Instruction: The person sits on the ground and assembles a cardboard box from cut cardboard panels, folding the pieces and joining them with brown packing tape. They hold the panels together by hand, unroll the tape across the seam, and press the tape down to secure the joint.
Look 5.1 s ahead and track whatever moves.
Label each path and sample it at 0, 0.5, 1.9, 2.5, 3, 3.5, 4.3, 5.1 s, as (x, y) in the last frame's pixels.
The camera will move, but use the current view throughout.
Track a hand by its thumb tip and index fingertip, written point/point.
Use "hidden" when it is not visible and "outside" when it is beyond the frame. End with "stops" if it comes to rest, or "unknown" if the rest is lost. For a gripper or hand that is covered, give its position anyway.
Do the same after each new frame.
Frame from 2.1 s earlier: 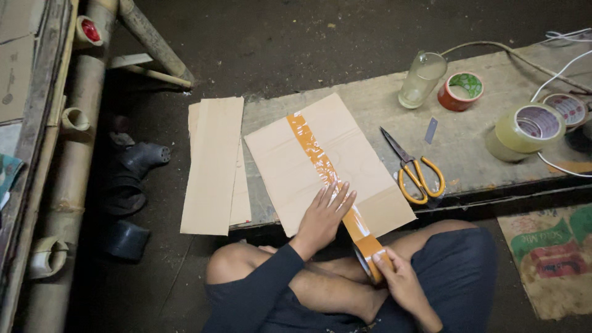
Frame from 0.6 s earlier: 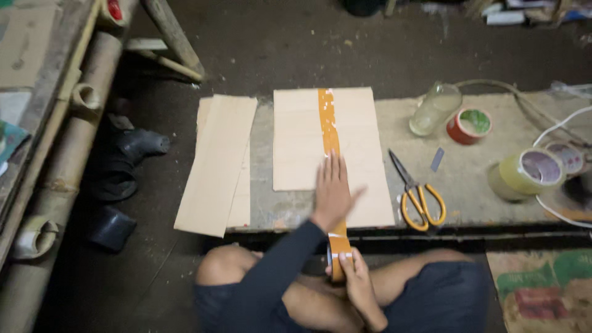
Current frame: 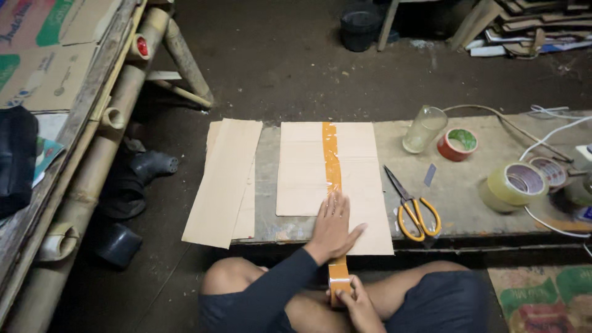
taped cardboard panels: (333, 185) (334, 191) (357, 207) (332, 197) (329, 204) (326, 204) stops
orange-brown packing tape roll: (339, 290) (331, 286) (313, 136) (295, 153) (299, 164) (301, 165) (308, 180) (295, 173)
stack of long cardboard strips: (224, 182) (224, 182) (224, 182) (224, 182) (224, 182) (224, 182) (222, 192) (195, 229)
left hand: (361, 229)/(345, 198) (327, 252)/(357, 236) (307, 140)/(313, 139) (275, 153)/(274, 139) (275, 160)/(286, 145) (275, 159)/(283, 147) (258, 147)/(250, 156) (271, 149)/(275, 154)
right hand: (338, 286)/(337, 278) (338, 283)/(335, 272) (318, 119)/(307, 125) (296, 149)/(297, 145) (295, 173)/(305, 161) (297, 175)/(305, 167) (310, 191)/(317, 177) (296, 187)/(302, 170)

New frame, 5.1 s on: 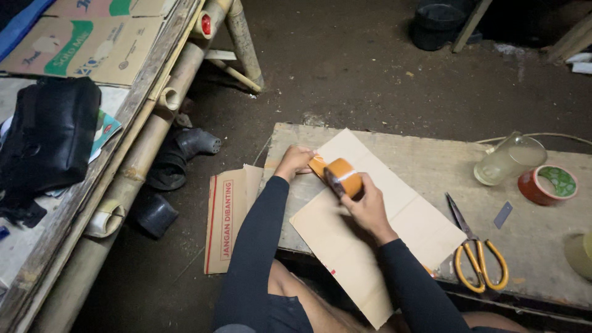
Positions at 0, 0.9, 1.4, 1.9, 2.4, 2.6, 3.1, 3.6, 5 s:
taped cardboard panels: (370, 224) (369, 224) (369, 223) (369, 222) (369, 220) (369, 221) (374, 223) (376, 224) (355, 206)
orange-brown packing tape roll: (343, 180) (346, 183) (358, 197) (358, 193) (437, 276) (448, 300) (440, 298) (437, 300) (355, 306)
left hand: (320, 148)/(322, 153) (325, 178)/(333, 157) (328, 182)/(330, 154) (325, 176)/(327, 155) (325, 172)/(331, 154) (322, 173)/(329, 155) (353, 175)/(325, 151) (427, 242)/(391, 205) (376, 259)/(368, 222)
right hand: (342, 196)/(351, 178) (347, 189)/(351, 185) (354, 205)/(362, 196) (356, 201)/(362, 189) (426, 263)/(431, 265) (448, 289)/(451, 302) (442, 288)/(445, 299) (444, 289)/(443, 302) (358, 297)/(354, 300)

